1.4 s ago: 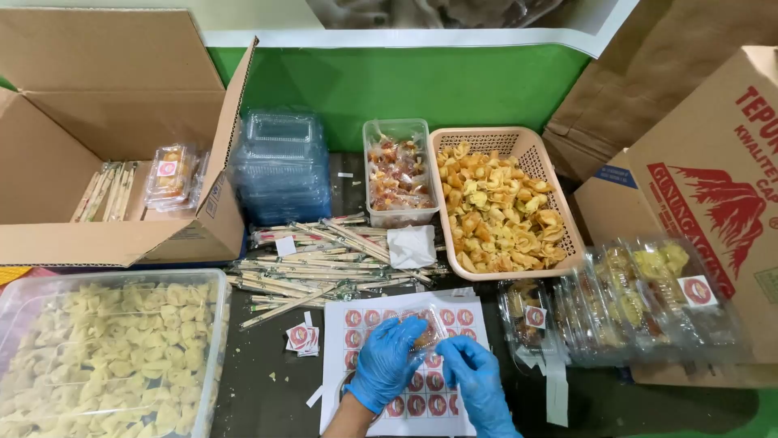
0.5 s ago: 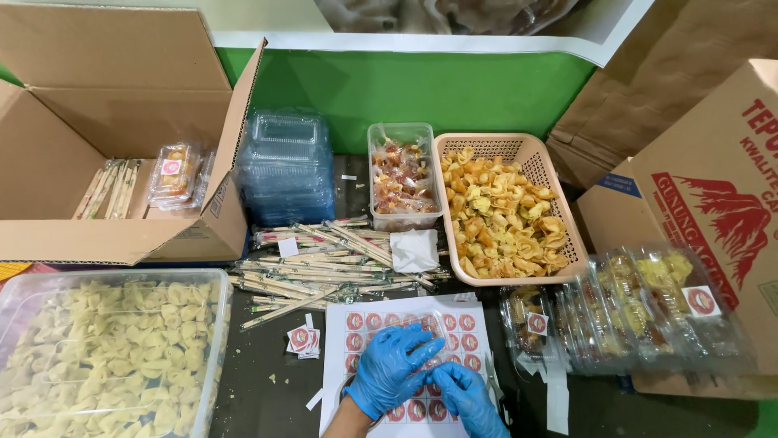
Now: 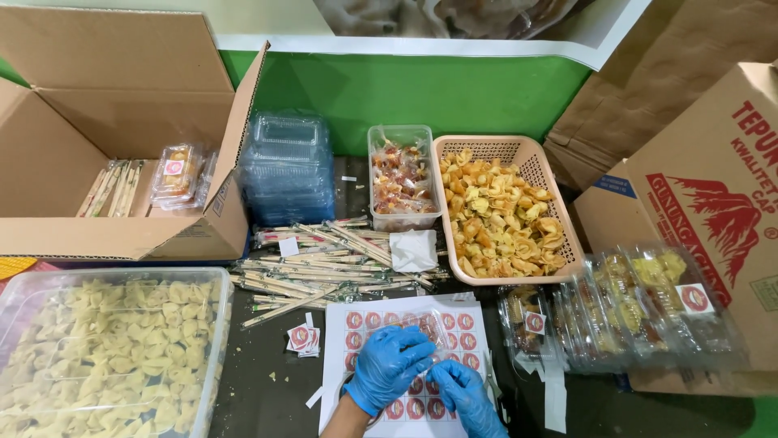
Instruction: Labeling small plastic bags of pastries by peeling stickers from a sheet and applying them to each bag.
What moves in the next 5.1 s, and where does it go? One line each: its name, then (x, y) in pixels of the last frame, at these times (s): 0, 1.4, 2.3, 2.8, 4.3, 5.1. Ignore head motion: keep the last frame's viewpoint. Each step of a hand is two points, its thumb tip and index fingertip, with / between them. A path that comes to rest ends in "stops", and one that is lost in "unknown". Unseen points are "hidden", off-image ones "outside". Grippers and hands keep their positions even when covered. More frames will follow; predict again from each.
left hand: (434, 355)/(434, 345) (437, 352)/(436, 345) (425, 344)/(424, 337) (424, 364)/(438, 357) (433, 353)/(426, 361) (435, 355)/(429, 360)
right hand: (436, 367)/(440, 385) (438, 363)/(432, 376) (447, 348)/(427, 357) (444, 353)/(441, 363) (442, 361)/(435, 374) (445, 358)/(440, 370)

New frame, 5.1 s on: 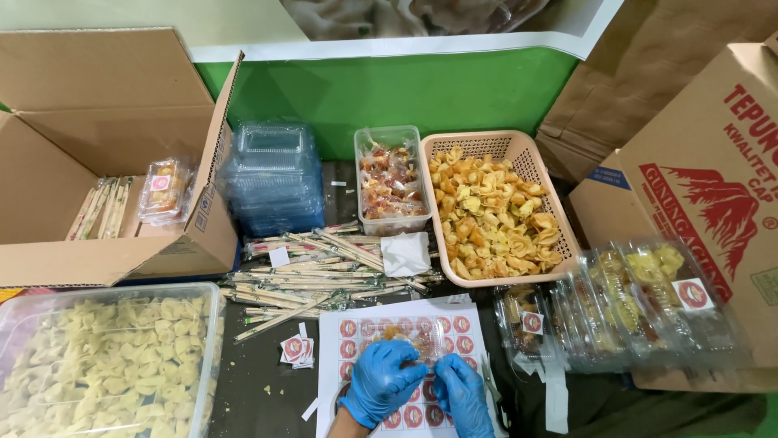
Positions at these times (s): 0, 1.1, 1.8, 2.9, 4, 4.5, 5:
square sticker with red logo: hidden hidden hidden hidden hidden (315, 364) (417, 389)
left hand: (427, 363)/(421, 368) (434, 370)/(427, 354) (360, 332)/(360, 316) (298, 350)/(269, 336) (278, 364)/(274, 342) (324, 374)/(307, 400) (426, 406)/(401, 421)
right hand: (440, 363)/(436, 376) (440, 361)/(433, 372) (440, 360)/(436, 365) (450, 362)/(454, 394) (444, 363)/(447, 391) (439, 369)/(446, 390) (422, 385)/(422, 398)

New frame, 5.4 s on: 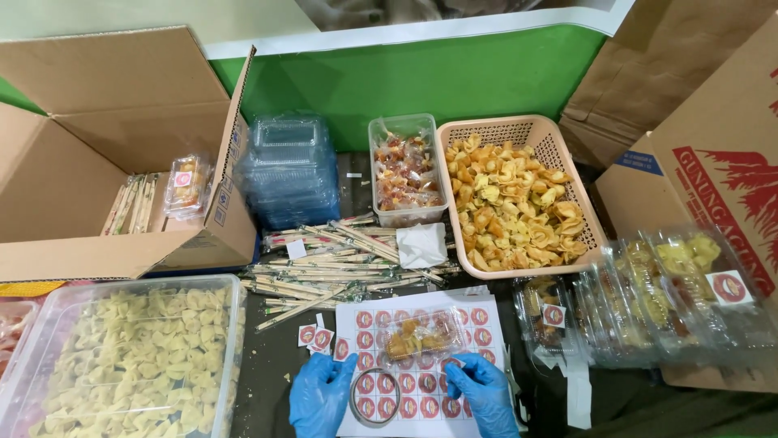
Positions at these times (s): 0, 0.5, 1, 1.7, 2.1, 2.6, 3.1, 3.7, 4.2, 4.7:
square sticker with red logo: (451, 364) (421, 333) stops
square sticker with red logo: (342, 348) (316, 336) stops
roll of clear tape: (376, 397) (376, 397) (379, 394) (392, 397) (403, 404) (408, 405) (411, 407) stops
left hand: (354, 358)/(337, 380) (343, 367)/(320, 369) (378, 367)/(360, 361) (396, 388)/(386, 380) (406, 380)/(415, 382) (397, 387)/(398, 392) (407, 376)/(386, 386) (407, 381)/(405, 406) (410, 402)/(408, 411) unknown
right hand: (450, 364)/(447, 361) (422, 338)/(431, 327) (422, 330)/(425, 320) (393, 397)/(391, 392) (411, 397)/(406, 390) (414, 394)/(411, 381) (417, 400)/(415, 375) (416, 403)/(417, 381) (416, 405)/(418, 385) (415, 408)/(422, 398)

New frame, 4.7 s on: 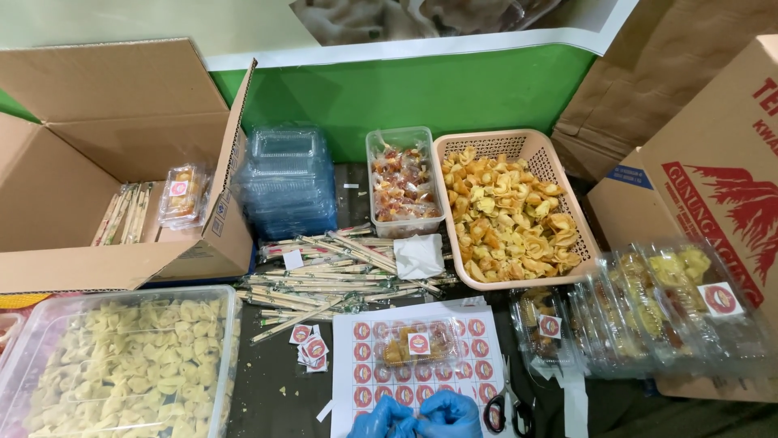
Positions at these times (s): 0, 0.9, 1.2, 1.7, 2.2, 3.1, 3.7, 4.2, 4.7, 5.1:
roll of clear tape: (413, 423) (417, 412) (414, 416) (418, 408) (426, 421) (419, 421) (417, 418) (421, 423) (427, 418) (429, 417)
right hand: (416, 419)/(422, 409) (417, 416)/(419, 390) (415, 420)/(418, 394) (417, 413)/(419, 384) (418, 406)/(424, 401) (420, 413)/(420, 414) (435, 410)/(422, 400) (435, 411)/(433, 412) (432, 410)/(440, 412) (436, 405)/(464, 422)

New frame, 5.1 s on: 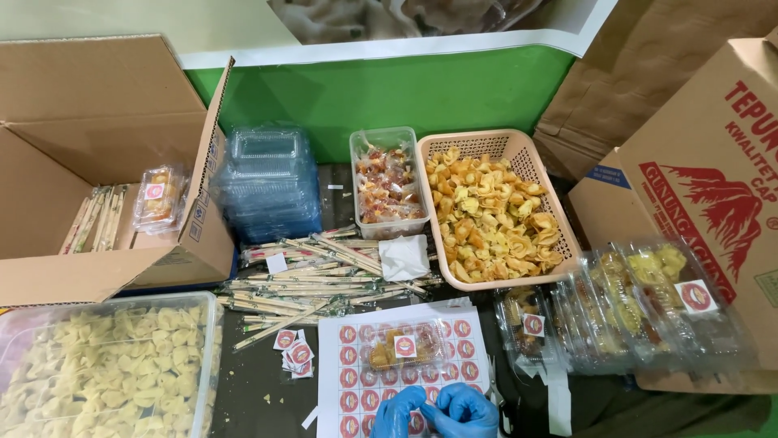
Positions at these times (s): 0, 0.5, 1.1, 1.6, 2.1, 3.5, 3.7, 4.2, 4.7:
roll of clear tape: (416, 420) (417, 418) (420, 420) (422, 421) (424, 425) (400, 363) (402, 356) (406, 353) (421, 367)
black-handled scissors: (494, 392) (494, 392) (494, 392) (494, 392) (494, 392) (497, 396) (499, 395) (510, 399) (465, 376)
left hand: (430, 409)/(422, 393) (416, 412)/(414, 385) (429, 422)/(421, 383) (451, 419)/(435, 400) (439, 431)/(442, 397) (430, 374)/(402, 323) (430, 366)/(404, 314) (431, 364)/(409, 310) (448, 386)/(431, 324)
right hand: (423, 407)/(450, 423) (439, 404)/(425, 392) (435, 403)/(431, 402) (447, 388)/(440, 391) (440, 382)/(435, 379) (481, 411)/(499, 385) (485, 407)/(498, 390) (500, 411)/(506, 405) (461, 390)/(455, 358)

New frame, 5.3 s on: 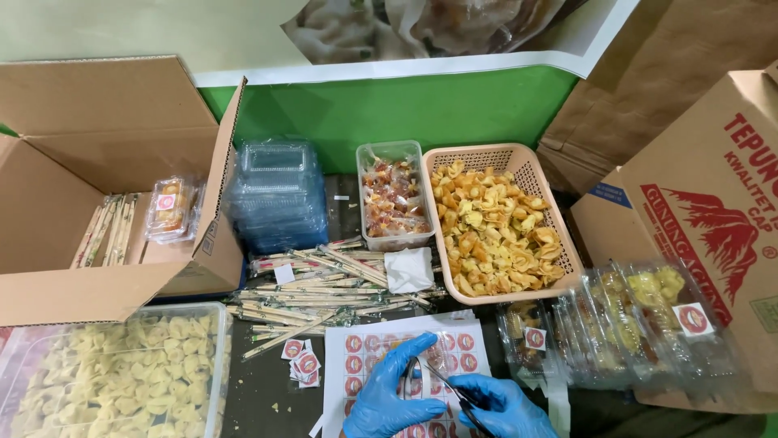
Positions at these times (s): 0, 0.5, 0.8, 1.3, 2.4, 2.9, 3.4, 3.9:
roll of clear tape: (417, 380) (419, 393) (414, 393) (413, 397) (410, 401) (410, 406) (443, 421) (437, 420)
black-handled scissors: (458, 393) (454, 393) (451, 393) (453, 394) (501, 378) (490, 380) (488, 374) (488, 374)
left hand: (443, 398)/(431, 336) (437, 415)/(441, 353) (432, 415)/(435, 354) (434, 419)/(438, 357) (435, 414)/(409, 348) (417, 368)/(415, 351) (450, 380)/(459, 373) (443, 399)/(449, 372)
right hand: (454, 406)/(446, 380) (455, 408)/(441, 380) (456, 411)/(435, 387) (463, 412)/(444, 390) (493, 386)/(499, 381) (484, 389)/(492, 379) (456, 384)/(454, 368) (456, 388)/(449, 388)

